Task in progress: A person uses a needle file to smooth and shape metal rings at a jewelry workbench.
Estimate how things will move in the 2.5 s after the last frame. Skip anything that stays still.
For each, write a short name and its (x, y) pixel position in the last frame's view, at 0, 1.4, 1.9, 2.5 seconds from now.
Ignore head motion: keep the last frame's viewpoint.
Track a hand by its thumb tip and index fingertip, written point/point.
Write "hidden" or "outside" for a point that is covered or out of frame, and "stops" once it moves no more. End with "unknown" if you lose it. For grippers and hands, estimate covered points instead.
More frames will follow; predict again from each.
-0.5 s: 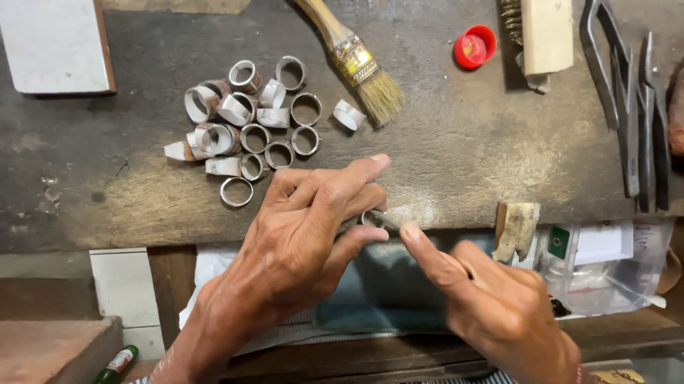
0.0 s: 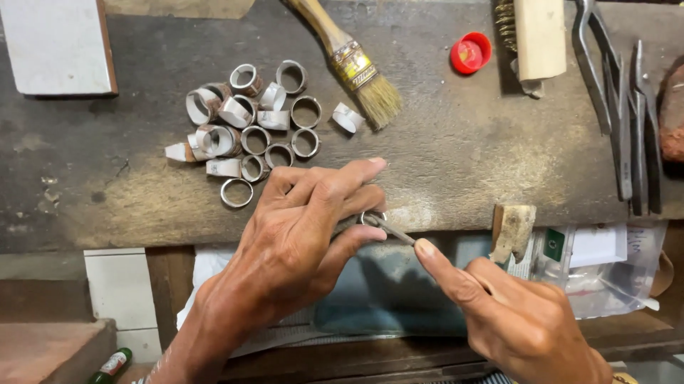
metal needle file: (398, 234) (390, 226) (401, 230) (384, 216)
right hand: (475, 274)/(428, 249) (456, 265)/(414, 237) (479, 266)/(434, 244) (445, 249)/(400, 224)

